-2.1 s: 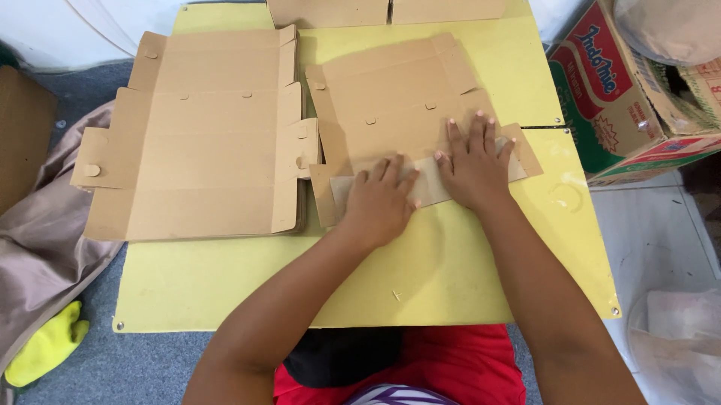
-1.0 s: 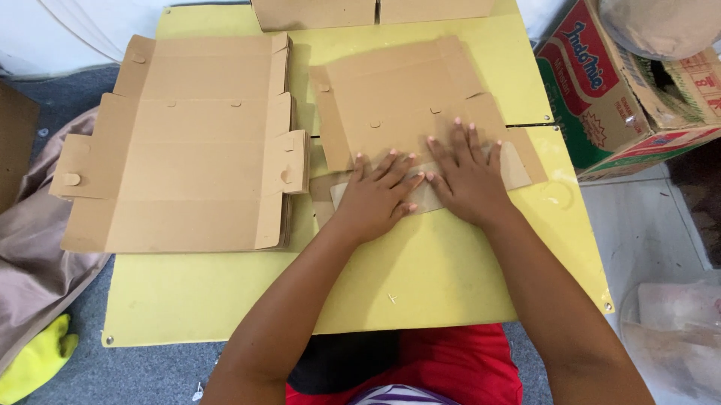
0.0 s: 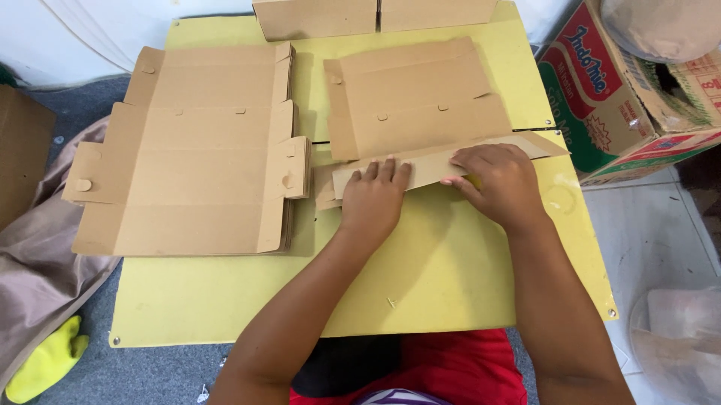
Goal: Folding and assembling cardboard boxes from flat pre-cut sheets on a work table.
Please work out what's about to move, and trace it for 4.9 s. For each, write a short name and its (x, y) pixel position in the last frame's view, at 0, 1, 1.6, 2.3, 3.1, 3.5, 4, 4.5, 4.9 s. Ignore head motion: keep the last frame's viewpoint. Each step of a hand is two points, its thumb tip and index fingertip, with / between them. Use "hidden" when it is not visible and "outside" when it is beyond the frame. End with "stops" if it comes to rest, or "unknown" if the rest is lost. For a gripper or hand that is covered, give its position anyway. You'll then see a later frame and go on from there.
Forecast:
brown pre-cut cardboard box sheet: (422, 121) (424, 154) (425, 175) (426, 167) (431, 157) (436, 155) (418, 163) (422, 166) (415, 169)
left hand: (398, 187)/(405, 166) (413, 200)/(394, 196) (403, 198)/(388, 172) (425, 211)/(416, 164) (398, 191)/(408, 174) (421, 200)/(404, 170) (428, 209)/(413, 165) (432, 213)/(415, 165) (435, 214)/(422, 170)
right hand: (448, 177)/(453, 163) (449, 186)/(467, 173) (439, 172)/(454, 170) (418, 193)/(416, 159) (428, 194)/(429, 155) (435, 190)/(439, 158) (445, 172)/(437, 166) (488, 152)/(486, 134) (464, 159)/(453, 146)

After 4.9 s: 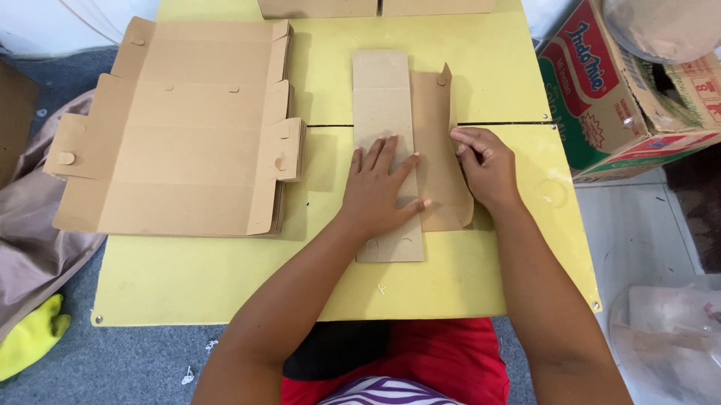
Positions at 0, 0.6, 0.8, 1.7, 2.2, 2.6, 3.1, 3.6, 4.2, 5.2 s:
brown pre-cut cardboard box sheet: (411, 155) (408, 168) (407, 170) (399, 179) (399, 177) (399, 179) (396, 177) (397, 179) (398, 177) (391, 154)
left hand: (429, 201)/(418, 157) (417, 224)/(415, 174) (421, 226)/(413, 175) (450, 224)/(437, 183) (448, 229)/(421, 167) (448, 233)/(428, 166) (444, 225)/(445, 177) (444, 228)/(438, 187) (447, 223)/(441, 177) (431, 202)/(430, 160)
right hand: (461, 147)/(450, 134) (444, 148)/(445, 115) (414, 160)/(421, 131) (438, 103)/(437, 102) (429, 170)/(431, 142) (432, 145)/(434, 116) (433, 98)/(438, 80) (425, 196)/(431, 160) (412, 116)/(431, 87) (447, 158)/(429, 136)

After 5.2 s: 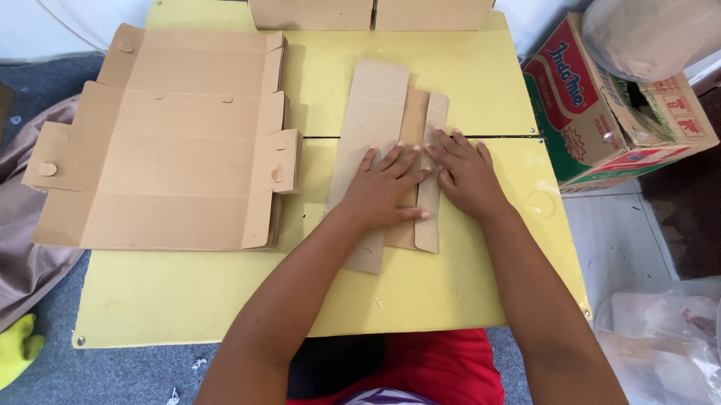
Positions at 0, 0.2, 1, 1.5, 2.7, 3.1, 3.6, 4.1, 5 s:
brown pre-cut cardboard box sheet: (389, 166) (384, 160) (414, 134) (413, 136) (426, 154) (429, 149) (437, 149) (434, 147) (420, 161)
left hand: (429, 214)/(428, 173) (424, 216)/(431, 190) (399, 194)/(398, 173) (396, 189)/(393, 168) (417, 174)/(407, 166) (434, 187)/(422, 187) (440, 152)/(417, 154) (407, 141)/(393, 136) (384, 155)/(377, 146)
right hand: (443, 170)/(425, 149) (446, 178)/(431, 158) (449, 193)/(446, 177) (418, 183)/(420, 176) (446, 164)/(449, 165) (455, 162)/(458, 142) (448, 170)/(463, 157) (451, 171)/(462, 167) (433, 163)/(441, 154)

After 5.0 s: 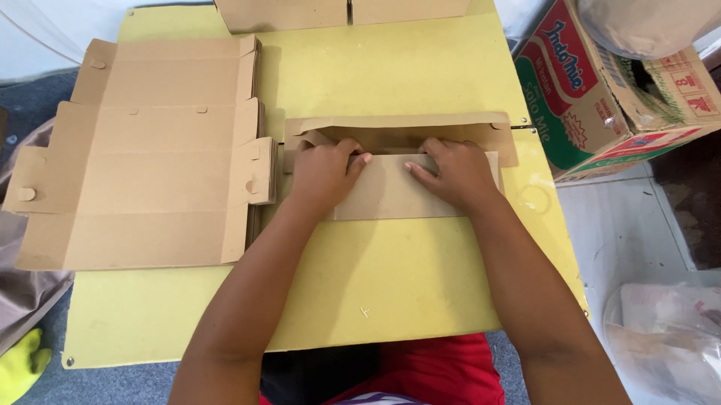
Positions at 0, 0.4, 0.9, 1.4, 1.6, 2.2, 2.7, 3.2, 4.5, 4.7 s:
brown pre-cut cardboard box sheet: (400, 163) (402, 165) (396, 147) (397, 146) (401, 149) (400, 149) (400, 131) (403, 124) (412, 93) (402, 101)
left hand: (362, 159)/(356, 150) (386, 182)/(386, 156) (388, 184)/(387, 151) (378, 170)/(372, 140) (377, 172)/(371, 142) (388, 187)/(381, 153) (372, 168)/(373, 154) (378, 154)/(386, 169) (368, 160)/(381, 163) (368, 162)/(380, 165)
right hand: (413, 165)/(422, 154) (409, 172)/(414, 157) (398, 160)/(407, 127) (392, 164)/(397, 130) (394, 200)/(393, 163) (406, 165)/(401, 150) (394, 203)/(395, 164) (399, 182)/(399, 161) (429, 161)/(417, 185) (434, 157)/(414, 191)

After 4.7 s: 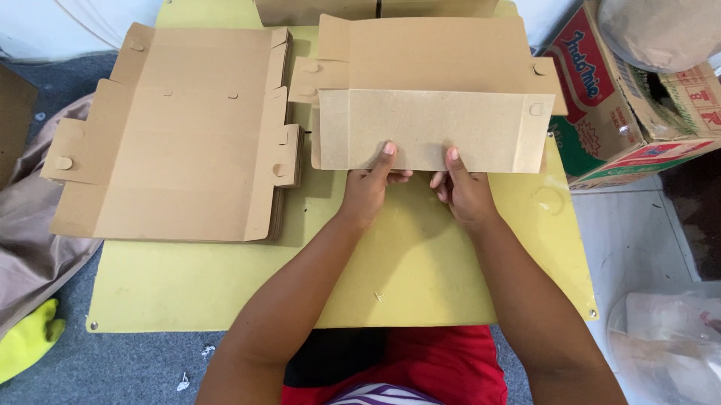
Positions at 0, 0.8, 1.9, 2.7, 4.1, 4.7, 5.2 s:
brown pre-cut cardboard box sheet: (428, 94) (394, 91) (405, 136) (410, 140) (413, 159) stops
left hand: (392, 151)/(402, 156) (368, 145)/(378, 155) (403, 183)/(395, 147) (408, 181)/(390, 139) (423, 203)/(415, 158) (418, 195)/(418, 158) (405, 174)/(408, 145)
right hand: (456, 150)/(434, 183) (426, 162)/(430, 182) (424, 188)/(420, 159) (423, 180)/(429, 146) (434, 156)/(432, 140) (434, 142)/(440, 139) (414, 183)/(421, 148)

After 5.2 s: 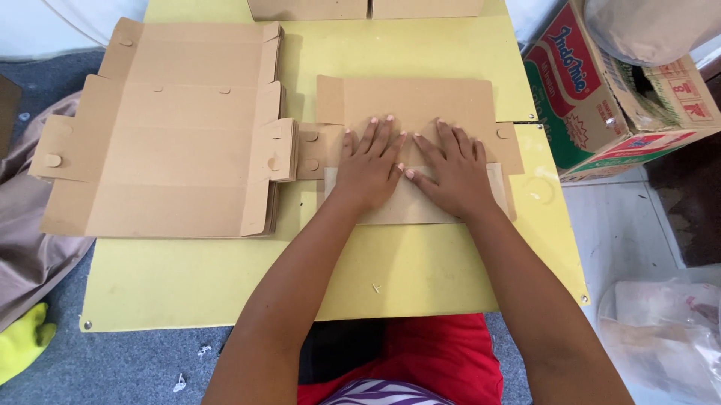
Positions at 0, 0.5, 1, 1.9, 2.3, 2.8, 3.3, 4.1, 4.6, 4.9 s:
brown pre-cut cardboard box sheet: (410, 151) (411, 151) (410, 151) (415, 136) (416, 138) (440, 148) (441, 145) (419, 159) (422, 151) (378, 124)
left hand: (401, 164)/(404, 136) (411, 157)/(405, 131) (430, 196)/(411, 157) (437, 191)/(422, 152) (434, 197)/(427, 159) (419, 162)/(409, 142) (394, 145)/(401, 141) (353, 139)/(338, 108) (347, 132)/(359, 111) (264, 111)/(273, 93)
right hand: (410, 173)/(416, 138) (419, 165)/(415, 140) (427, 147)/(415, 131) (433, 155)/(433, 132) (437, 156)/(439, 145) (457, 140)/(472, 146) (475, 136)/(490, 143) (488, 143)/(494, 153) (491, 140)/(494, 150) (486, 134)/(482, 132)

